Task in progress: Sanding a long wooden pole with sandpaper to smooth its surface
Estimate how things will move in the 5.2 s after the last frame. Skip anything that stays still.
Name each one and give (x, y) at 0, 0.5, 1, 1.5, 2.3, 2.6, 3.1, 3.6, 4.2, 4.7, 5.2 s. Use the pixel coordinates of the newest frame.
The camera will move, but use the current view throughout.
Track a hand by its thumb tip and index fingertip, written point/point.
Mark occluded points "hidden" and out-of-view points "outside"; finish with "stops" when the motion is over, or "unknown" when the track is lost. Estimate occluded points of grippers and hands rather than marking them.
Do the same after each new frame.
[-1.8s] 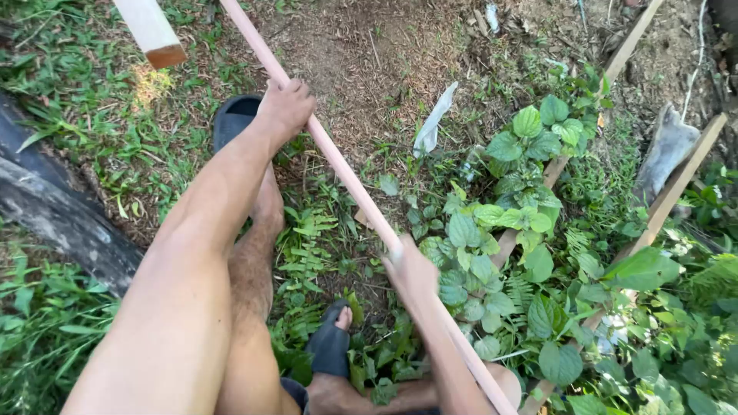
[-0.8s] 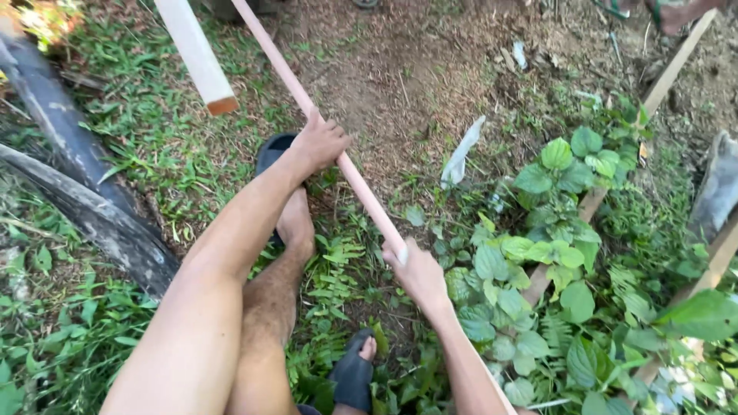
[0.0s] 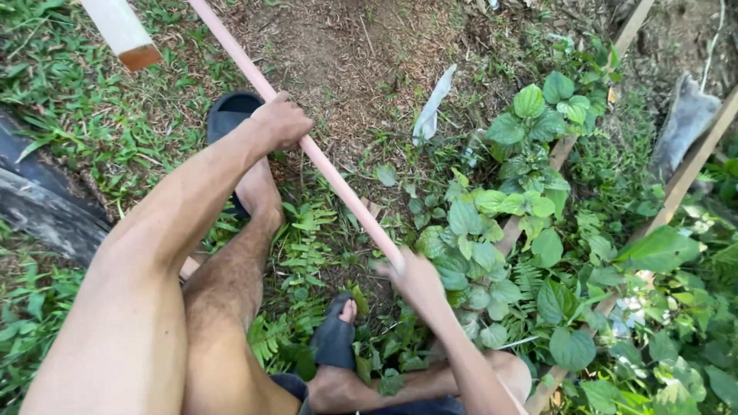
long pinkish wooden pole: (355, 205) (356, 212) (316, 149) (363, 217) (352, 218) (355, 215) (359, 218) (305, 150) (361, 214) (358, 219) (320, 168)
white piece of sandpaper: (399, 264) (440, 322) (324, 161) (469, 354) (452, 348) (377, 244) (462, 356) (320, 168) (410, 276) (412, 288) (330, 181)
left hand: (297, 143)/(298, 133) (289, 143)/(280, 136) (290, 119)/(289, 118) (287, 130)/(284, 121) (290, 156)/(290, 150) (287, 149)/(284, 147) (292, 145)/(295, 135) (292, 146)/(293, 135) (296, 150)/(297, 138) (306, 159)/(303, 151) (303, 167)/(305, 155)
right hand: (378, 272)/(394, 262) (415, 321)/(437, 326) (301, 172)/(321, 169) (444, 346)/(468, 355) (431, 351)/(451, 348) (354, 247)/(373, 234) (438, 355)/(458, 355) (304, 185)/(322, 171) (390, 284)/(407, 267) (394, 290)/(414, 269) (314, 195)/(333, 182)

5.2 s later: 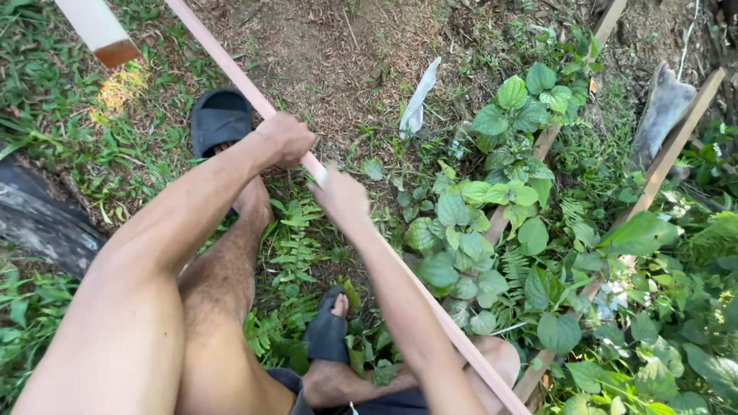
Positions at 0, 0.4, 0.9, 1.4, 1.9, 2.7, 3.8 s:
long pinkish wooden pole: (310, 164) (351, 213) (319, 159) (356, 211) (318, 170) (333, 184) (356, 206)
white piece of sandpaper: (321, 176) (445, 332) (329, 173) (456, 337) (328, 189) (347, 206) (416, 284)
left hand: (294, 163)/(296, 151) (291, 161)/(294, 148) (304, 150)/(305, 142) (294, 150)/(289, 149) (294, 160)/(297, 151) (300, 152)/(304, 139) (302, 156)/(304, 143)
right hand: (305, 190)/(324, 177) (423, 332)/(446, 325) (311, 185)/(327, 169) (462, 339)/(467, 334) (307, 199)/(329, 189) (325, 215)/(343, 207) (396, 286)/(417, 269)

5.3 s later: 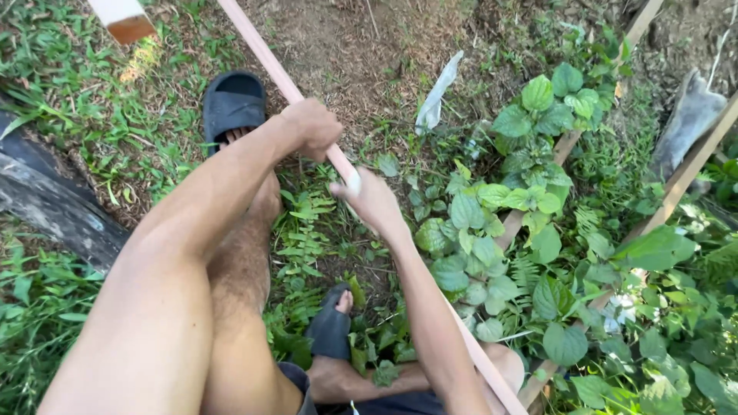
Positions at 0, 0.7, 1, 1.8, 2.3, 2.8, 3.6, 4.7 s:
long pinkish wooden pole: (341, 164) (293, 96) (360, 203) (358, 200) (349, 190) (361, 205) (363, 203) (360, 199)
white piece of sandpaper: (354, 182) (326, 172) (432, 312) (376, 230) (360, 208) (453, 335) (427, 296) (449, 326)
left hand: (316, 154)/(318, 141) (317, 152)/(322, 141) (303, 129)/(302, 118) (299, 129)/(301, 119) (301, 145)/(303, 131) (303, 148)/(304, 136) (310, 142)/(302, 134) (295, 127)/(292, 120)
right hand: (324, 195)/(345, 189) (311, 145)/(328, 157) (408, 315)/(430, 310) (362, 236)/(377, 222) (345, 216)/(358, 195) (431, 337)/(450, 329) (409, 296)/(426, 282) (434, 323)/(452, 325)

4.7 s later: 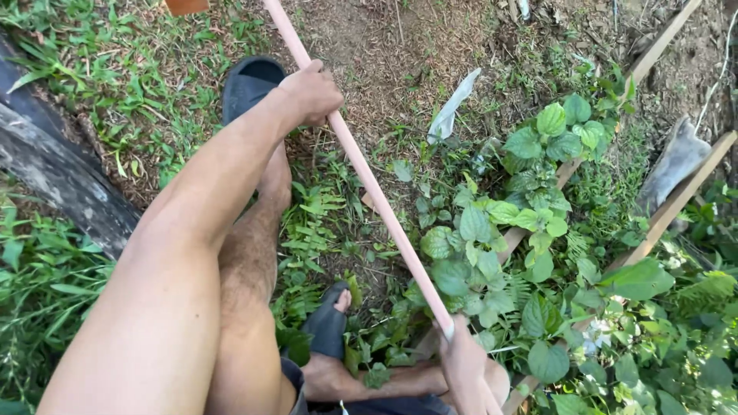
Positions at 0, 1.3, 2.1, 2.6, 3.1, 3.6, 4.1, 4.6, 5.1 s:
long pinkish wooden pole: (378, 198) (388, 216) (336, 126) (384, 185) (369, 221) (379, 236) (368, 231) (317, 153) (358, 231)
white piece of sandpaper: (450, 331) (367, 172) (346, 142) (413, 248) (436, 343) (445, 356) (409, 313) (322, 165) (425, 346)
left hand: (323, 119)/(321, 112) (327, 115)/(326, 108) (328, 110)/(323, 108) (340, 118)/(345, 94) (289, 85)/(279, 39) (302, 99)/(302, 106) (294, 108)/(306, 114) (272, 94)/(301, 111) (265, 105)/(299, 120)
right hand: (435, 327)/(452, 330) (339, 158)/(354, 166) (327, 143)/(342, 140) (389, 245)/(403, 241) (420, 342)/(431, 342) (427, 351)/(443, 354) (391, 314)/(406, 315) (314, 171)/(327, 165) (410, 344)/(425, 339)

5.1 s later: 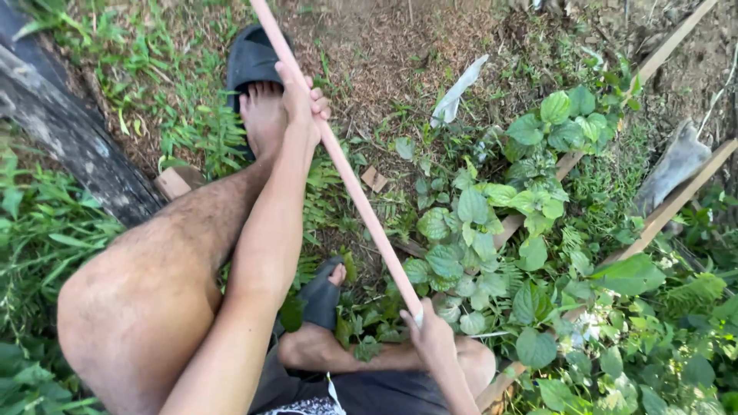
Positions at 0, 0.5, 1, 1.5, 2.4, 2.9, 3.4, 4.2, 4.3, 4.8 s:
long pinkish wooden pole: (360, 201) (354, 182) (352, 182) (347, 187) (349, 181) (349, 183) (350, 195) (369, 201) (381, 228) (396, 244)
white piece of sandpaper: (419, 318) (364, 203) (371, 227) (410, 327) (404, 310) (425, 338) (313, 145) (421, 325) (432, 345) (421, 305)
left hand: (276, 65)/(308, 84) (292, 80)/(321, 92) (287, 80)/(315, 90) (258, 47)/(287, 47) (270, 53)/(281, 55) (288, 111)/(295, 115) (306, 136)/(316, 144) (336, 166)/(353, 176) (345, 180)/(366, 182) (376, 219)/(402, 239)
right hand: (404, 315)/(419, 312) (345, 204)/(363, 189) (353, 230)/(370, 224) (398, 321)/(411, 318) (381, 294)/(401, 269) (411, 323)/(425, 311) (297, 97)/(302, 117) (424, 326)/(434, 331) (433, 349)/(449, 354) (416, 303)/(422, 276)

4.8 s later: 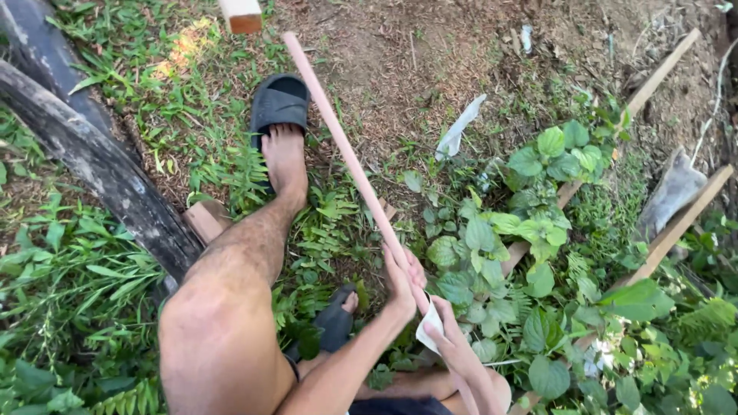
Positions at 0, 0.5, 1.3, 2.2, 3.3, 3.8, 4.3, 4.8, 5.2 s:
long pinkish wooden pole: (405, 269) (413, 283) (403, 259) (350, 157) (379, 202) (360, 175) (403, 265) (407, 261) (348, 177)
white piece of sandpaper: (430, 327) (429, 295) (340, 157) (355, 178) (387, 222) (317, 81) (352, 170) (366, 175) (305, 88)
left hand: (386, 245)/(410, 263) (410, 272)/(421, 285) (292, 125)/(294, 122) (261, 120)/(264, 119) (287, 126)/(289, 125) (285, 123)/(284, 124) (294, 128)/(296, 125) (297, 123)/(299, 124) (292, 122)/(293, 120)
right hand: (425, 325)/(430, 299) (428, 266)/(438, 243) (335, 134)/(346, 131) (348, 182)/(365, 160) (369, 227)/(389, 207) (305, 93)/(322, 79) (333, 170)/(345, 149) (344, 182)/(357, 161) (293, 93)/(297, 90)

